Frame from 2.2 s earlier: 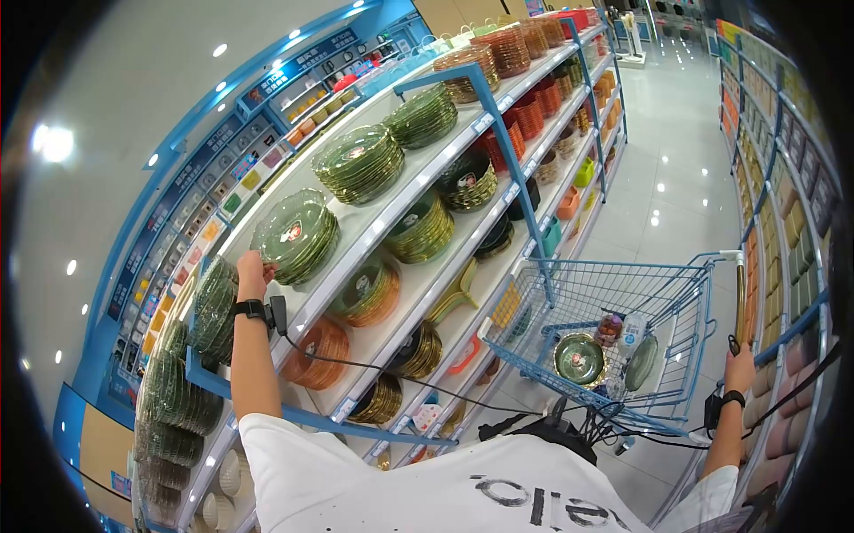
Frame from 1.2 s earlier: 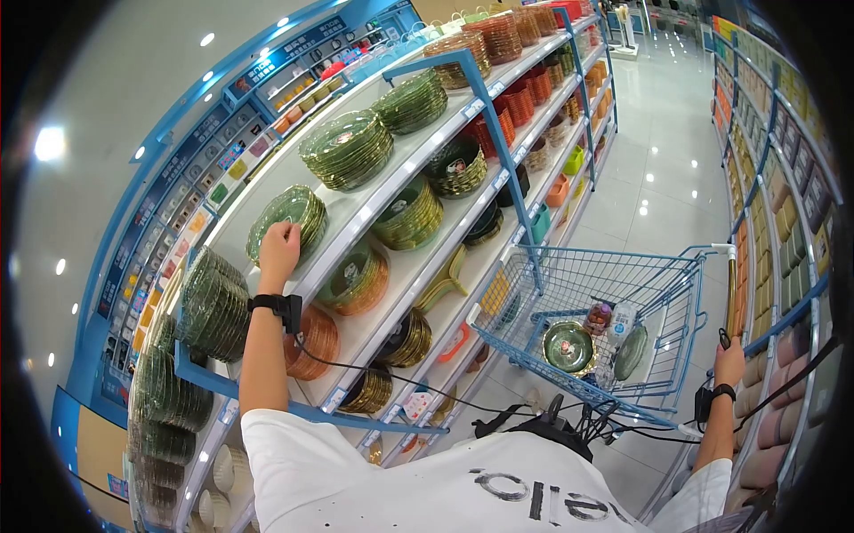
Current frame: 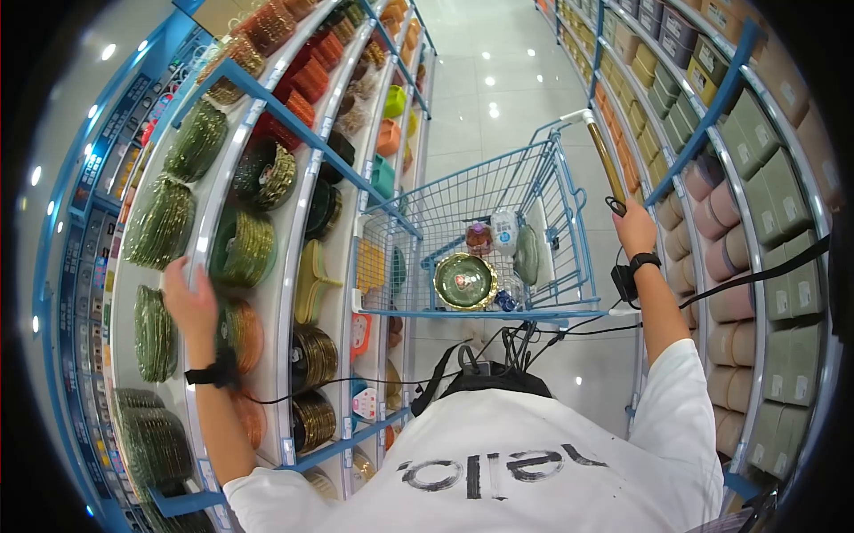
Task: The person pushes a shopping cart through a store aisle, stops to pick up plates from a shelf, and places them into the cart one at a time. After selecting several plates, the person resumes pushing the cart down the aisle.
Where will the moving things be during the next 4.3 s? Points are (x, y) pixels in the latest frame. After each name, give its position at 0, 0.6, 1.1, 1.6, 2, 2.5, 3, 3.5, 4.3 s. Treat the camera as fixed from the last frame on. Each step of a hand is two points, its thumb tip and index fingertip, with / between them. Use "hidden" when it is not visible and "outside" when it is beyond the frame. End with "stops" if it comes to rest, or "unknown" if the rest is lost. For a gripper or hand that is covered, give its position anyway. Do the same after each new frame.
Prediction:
blue wire shopping cart: (478, 240) (491, 209) (496, 208) (484, 217) (482, 247) (470, 257) (472, 254) (466, 255) (483, 248)
green gold-rimmed plate: (527, 255) (527, 255) (523, 253) (493, 246) (321, 263) (118, 317) (148, 331) stops
left hand: (196, 267)/(186, 258) (522, 249)/(512, 233) (533, 255)/(518, 235) (465, 239)/(469, 235) (263, 281)/(271, 270) (106, 359)/(108, 348) (131, 349)/(128, 352) (144, 353)/(148, 354) (139, 346)/(134, 342)

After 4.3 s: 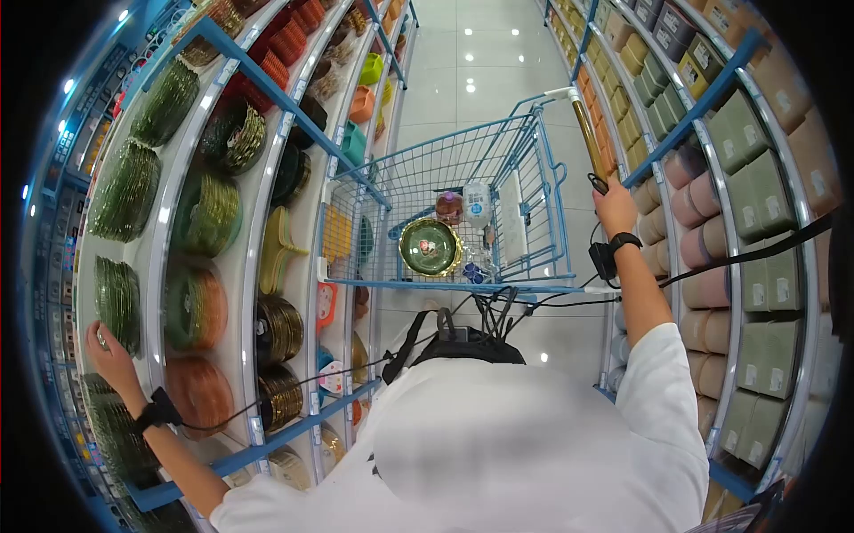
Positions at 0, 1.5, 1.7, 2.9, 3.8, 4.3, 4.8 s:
blue wire shopping cart: (456, 216) (452, 190) (451, 198) (443, 212) (442, 214) (459, 209) (454, 194)
green gold-rimmed plate: (428, 247) (409, 220) (375, 223) (114, 306) (106, 302) stops
left hand: (102, 325)/(97, 321) (384, 222)/(383, 225) (342, 232)/(334, 223) (100, 351)/(104, 353) (100, 309)/(101, 309) (157, 256)/(151, 246) (360, 202)/(354, 199)

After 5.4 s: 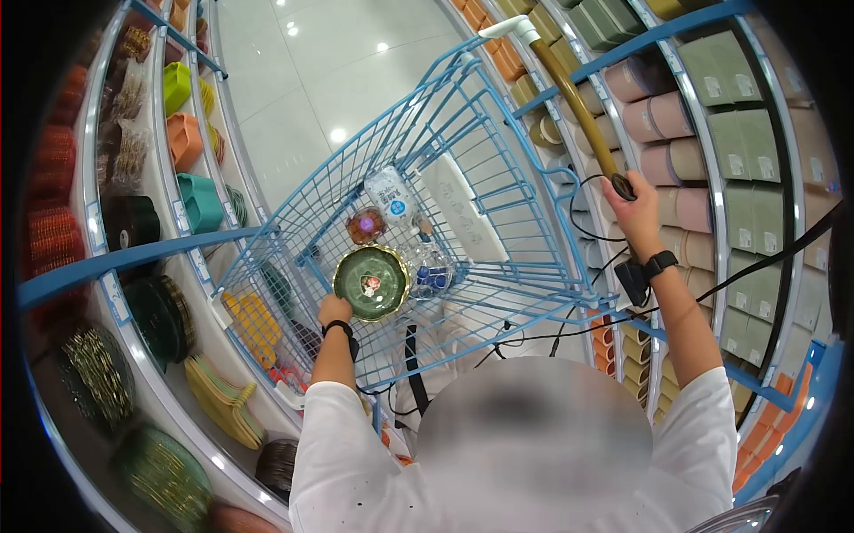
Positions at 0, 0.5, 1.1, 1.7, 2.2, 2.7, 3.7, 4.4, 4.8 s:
blue wire shopping cart: (390, 233) (405, 263) (407, 298) (422, 310) (423, 316) (416, 311) (421, 303) (381, 250) (377, 245)
green gold-rimmed plate: (371, 282) (347, 288) outside hidden hidden hidden hidden hidden hidden
left hand: (346, 298)/(339, 302) (323, 307)/(325, 312) outside unknown
right hand: (605, 180)/(626, 191) (612, 186)/(628, 189) (601, 165)/(612, 145) (609, 165)/(619, 153) (614, 174)/(625, 164) (611, 172)/(621, 160) (610, 179)/(625, 170) (603, 172)/(624, 177) (603, 170)/(624, 181)

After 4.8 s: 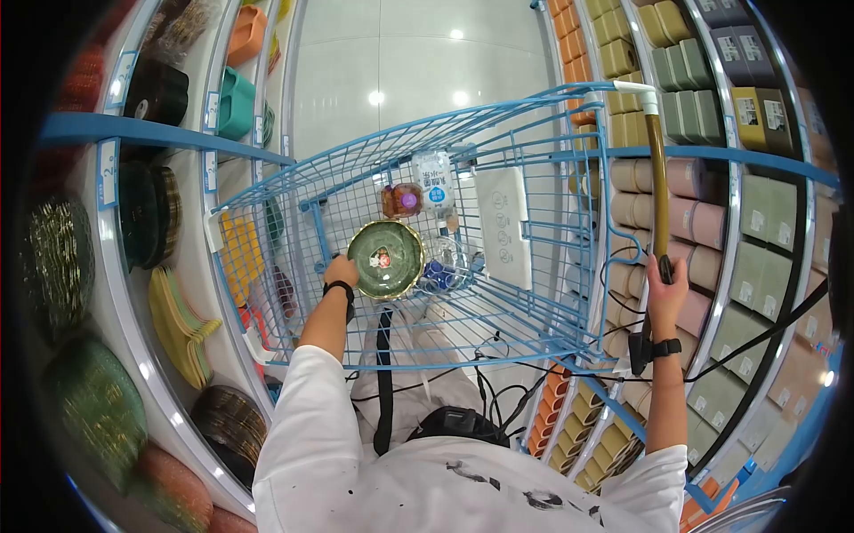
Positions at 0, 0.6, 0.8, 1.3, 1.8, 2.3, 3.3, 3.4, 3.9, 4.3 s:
blue wire shopping cart: (416, 232) (439, 273) (439, 297) (436, 316) (443, 321) (436, 314) (430, 313) (431, 314) (432, 306) (458, 300)
green gold-rimmed plate: (383, 259) (347, 280) (305, 363) hidden hidden hidden hidden hidden hidden hidden
left hand: (352, 261)/(347, 263) (313, 303)/(317, 300) (271, 404)/(282, 393) unknown
right hand: (654, 257)/(666, 273) (654, 260)/(670, 260) (657, 263)/(673, 258) (660, 267)/(675, 260) (661, 268)/(677, 262) (660, 261)/(676, 254) (661, 263)/(677, 253) (660, 262)/(677, 252) stops

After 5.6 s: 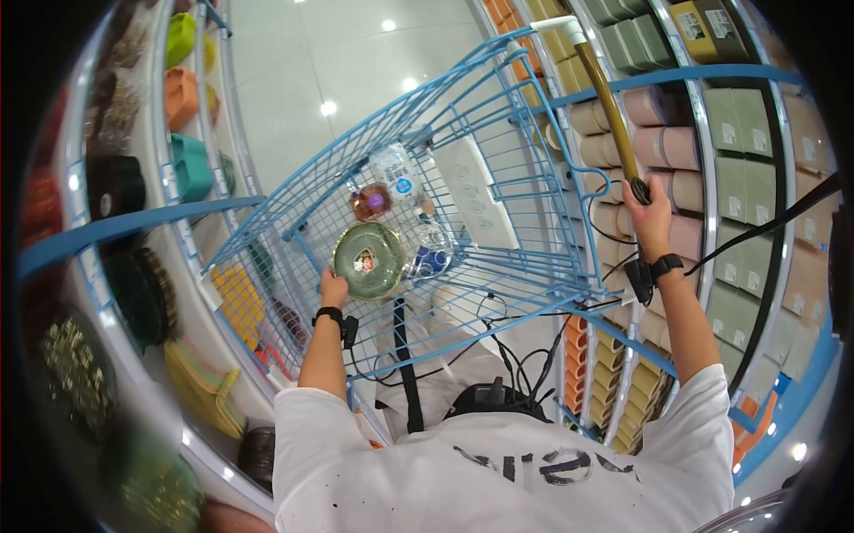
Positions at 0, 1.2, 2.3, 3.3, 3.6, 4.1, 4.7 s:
blue wire shopping cart: (394, 220) (446, 303) (481, 315) (506, 388) (516, 422) (548, 467) (542, 498)
right hand: (624, 183)/(644, 193) (637, 197)/(647, 184) (644, 235)/(658, 228) (621, 378)/(630, 374) (608, 399)/(616, 392) (574, 451)/(578, 442) (579, 474)/(582, 470)

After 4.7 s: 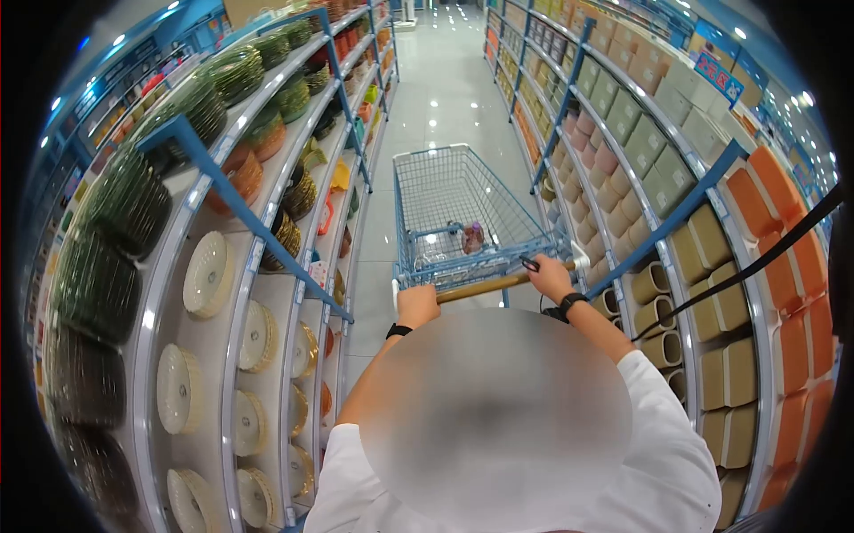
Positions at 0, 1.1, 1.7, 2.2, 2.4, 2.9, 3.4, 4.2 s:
blue wire shopping cart: (460, 224) (506, 399) (481, 515) outside outside outside outside hidden
left hand: (433, 303)/(429, 298) (475, 487)/(469, 482) outside outside outside outside outside unknown
right hand: (531, 267)/(537, 267) (573, 428)/(580, 427) (544, 528)/(551, 527) outside outside outside outside unknown

